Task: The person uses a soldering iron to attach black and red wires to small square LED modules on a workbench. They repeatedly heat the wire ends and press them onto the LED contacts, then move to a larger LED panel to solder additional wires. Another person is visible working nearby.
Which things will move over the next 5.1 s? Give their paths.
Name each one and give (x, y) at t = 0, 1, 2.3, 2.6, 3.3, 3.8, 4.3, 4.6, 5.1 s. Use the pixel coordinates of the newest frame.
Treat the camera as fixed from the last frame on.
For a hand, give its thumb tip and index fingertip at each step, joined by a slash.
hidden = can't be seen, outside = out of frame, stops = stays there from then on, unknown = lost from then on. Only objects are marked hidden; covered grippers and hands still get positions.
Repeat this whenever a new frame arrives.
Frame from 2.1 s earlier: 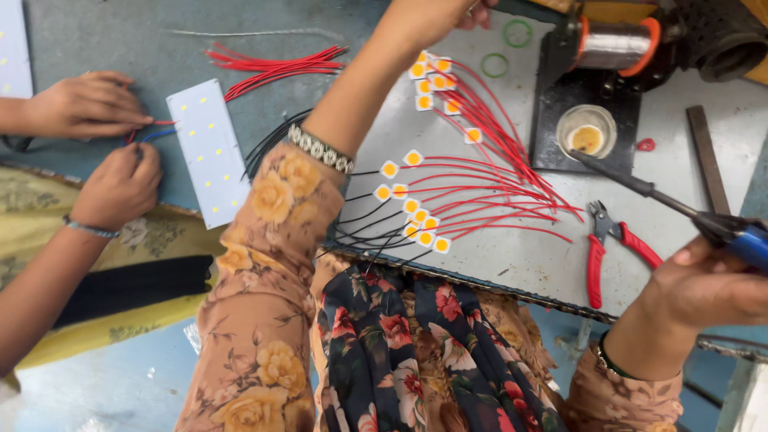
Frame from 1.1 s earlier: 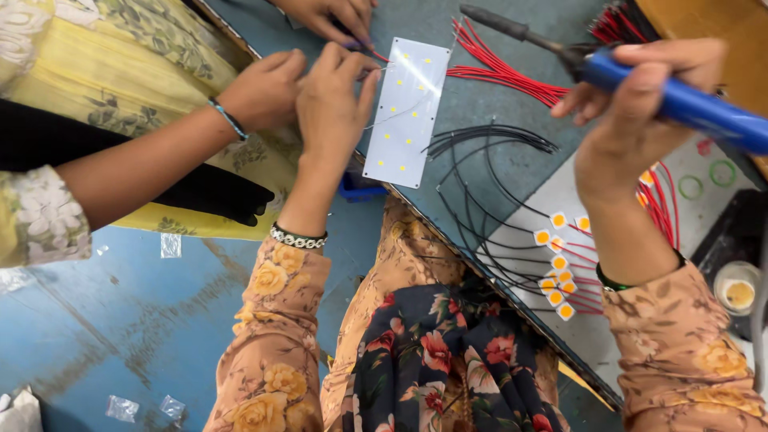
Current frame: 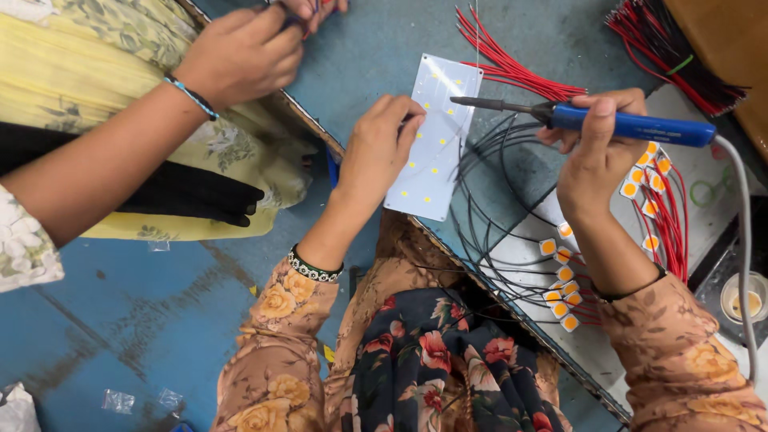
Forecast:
blue soldering iron: (574, 118) (522, 120) (506, 130) (508, 127) outside outside (665, 180) (607, 156) (589, 156)
white rectangular LED panel: (434, 137) (427, 146) (429, 144) (429, 144) (460, 136) (447, 140) (469, 171) (477, 175) (479, 182)
thin silver solder wire: (462, 108) (435, 135) (435, 135) (437, 134) hidden hidden (490, 134) (491, 154) (495, 154)
left hand: (420, 118)/(417, 114) (398, 96)/(393, 87) (401, 91)/(395, 85) (400, 92)/(393, 87) (454, 99)/(425, 69) (465, 113)/(423, 70) (466, 109)/(451, 99) (466, 123)/(463, 117) (468, 124)/(463, 118)
right hand: (606, 102)/(585, 115) (528, 113)/(529, 114) (490, 121)/(501, 118) (500, 120)/(507, 119) outside outside (715, 179)/(685, 176) (633, 144)/(615, 153) (608, 146)/(599, 149)

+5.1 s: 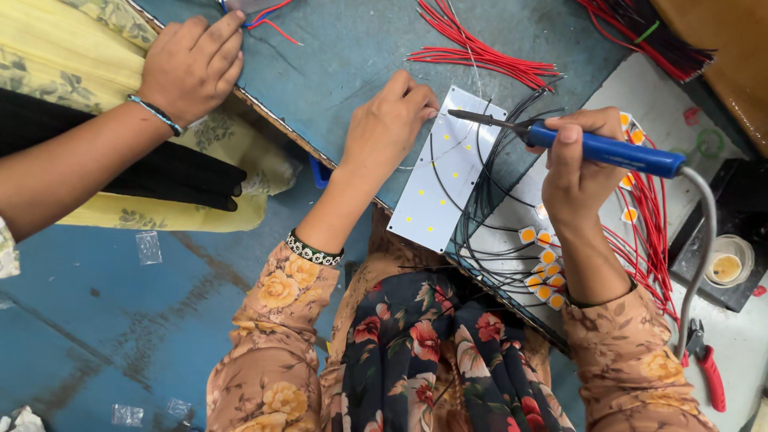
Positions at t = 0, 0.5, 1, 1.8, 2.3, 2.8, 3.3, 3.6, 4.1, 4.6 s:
blue soldering iron: (552, 137) (542, 140) (527, 158) (533, 153) (531, 156) (525, 159) (535, 151) (540, 150) (525, 155) (512, 161)
right hand: (569, 125)/(562, 129) (551, 129)/(550, 132) (511, 147)/(522, 148) (525, 143)/(536, 140) (514, 147)/(526, 143) (505, 147)/(519, 146) (523, 140)/(531, 138) (532, 142)/(539, 142) (504, 142)/(519, 142) (485, 149)/(503, 149)

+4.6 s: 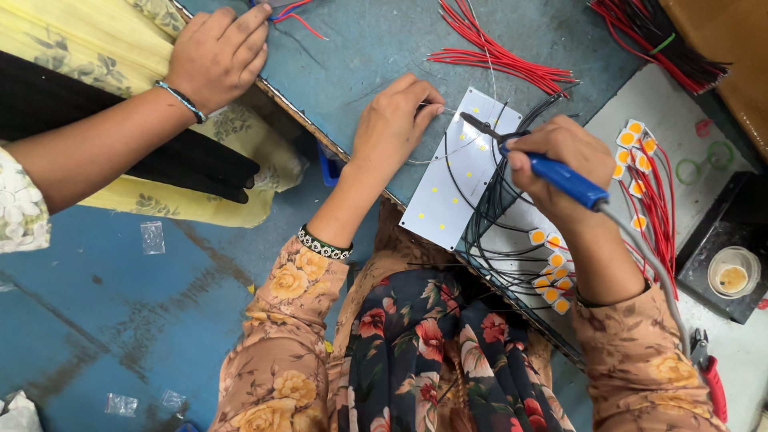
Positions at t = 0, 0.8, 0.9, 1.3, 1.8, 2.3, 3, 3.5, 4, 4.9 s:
blue soldering iron: (530, 161) (550, 154) (548, 154) (539, 160) (556, 152) (540, 159) (526, 157) (540, 154) (536, 155) (632, 140)
left hand: (441, 107)/(434, 102) (443, 112)/(436, 107) (444, 113)/(437, 108) (444, 113)/(438, 108) (440, 112)/(435, 107) (438, 106)/(432, 102) (438, 104)/(433, 100) (440, 111)/(440, 100) (443, 113)/(435, 91) (429, 95)/(423, 86)
right hand: (504, 148)/(522, 149) (549, 143)/(554, 142) (547, 143)/(552, 142) (526, 147)/(537, 148) (564, 144)/(565, 143) (523, 146)/(536, 147) (506, 146)/(522, 147) (523, 140)/(537, 141) (522, 141)/(533, 141) (700, 136)/(666, 139)

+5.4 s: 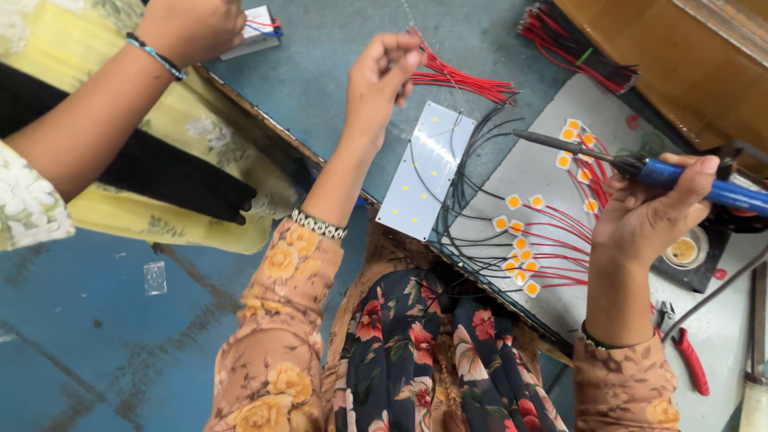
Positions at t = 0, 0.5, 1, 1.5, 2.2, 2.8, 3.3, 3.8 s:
blue soldering iron: (654, 173) (701, 222) (713, 238) (733, 258) (757, 284) (681, 216) (684, 223) (712, 250)
thin silver solder wire: (446, 74) hidden hidden hidden (550, 62) stops
left hand: (415, 53)/(416, 45) outside (508, 8)/outside (578, 57)/(584, 51) (534, 123)/(545, 88) (314, 152)/(309, 138) (237, 49)/(219, 16) (415, 187)/(438, 185)
right hand: (713, 173)/(671, 173) (759, 230)/(707, 227) outside/(718, 244) outside/(737, 262) outside (728, 274)/(711, 296) (730, 290)/(715, 309) (750, 317)/(732, 336)

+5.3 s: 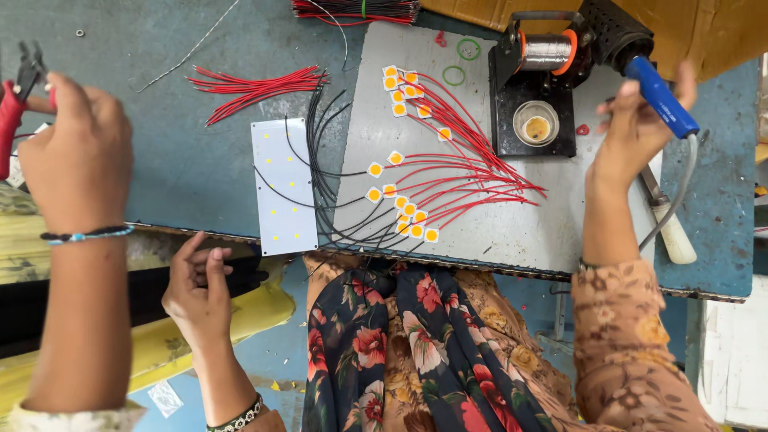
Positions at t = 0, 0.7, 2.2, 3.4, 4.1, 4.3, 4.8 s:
blue soldering iron: (650, 86) (618, 62) hidden hidden hidden hidden hidden
small white cup of flux: (536, 127) (507, 118) (320, 259) (294, 262) (282, 211) (279, 205) (263, 196)
red and blue LED driver leads: outside outside outside outside (210, 158) (212, 161) (240, 175)
left hand: (179, 169)/(164, 151) (232, 268)/(216, 252) (331, 254)/(338, 232) (299, 255)/(297, 234) (182, 179)/(161, 162) (184, 180)/(166, 172) (218, 190)/(202, 185)
right hand: (620, 87)/(669, 66) (505, 127)/(527, 122) (337, 272)/(321, 227) (322, 265)/(307, 228) (306, 225)/(290, 183) (302, 219)/(286, 180) (285, 208)/(267, 172)

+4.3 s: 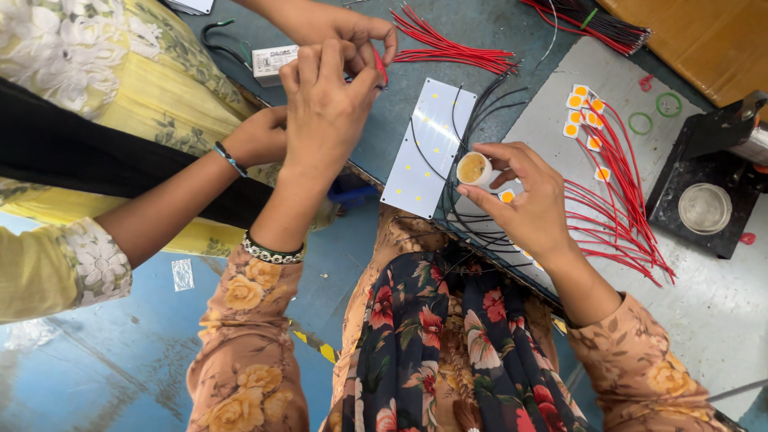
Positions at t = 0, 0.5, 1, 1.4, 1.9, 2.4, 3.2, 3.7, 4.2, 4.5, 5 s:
small white cup of flux: (473, 168) (456, 150) (410, 124) (399, 121) (396, 123) (394, 124) (398, 116) (386, 115) (380, 117) (379, 117) (416, 102)
red and blue LED driver leads: (379, 84) (398, 112) (375, 123) (367, 125) (366, 123) (368, 122) (350, 112) (348, 114) (348, 113) stops
left hand: (376, 89)/(374, 73) (401, 117)/(394, 105) (380, 124)/(378, 110) (384, 125)/(371, 101) (384, 124)/(373, 98) (383, 121)/(373, 102) (362, 116)/(354, 106) (360, 115)/(348, 91) (362, 116)/(346, 88) (365, 115)/(348, 86) (369, 113)/(347, 93)
right hand: (461, 190)/(476, 148) (447, 170)/(460, 130) (406, 146)/(407, 105) (396, 144)/(393, 102) (395, 143)/(392, 104) (394, 144)/(390, 104) (395, 138)/(392, 97) (382, 138)/(392, 87) (375, 137)/(394, 72) (376, 137)/(393, 71) (411, 121)/(434, 57)

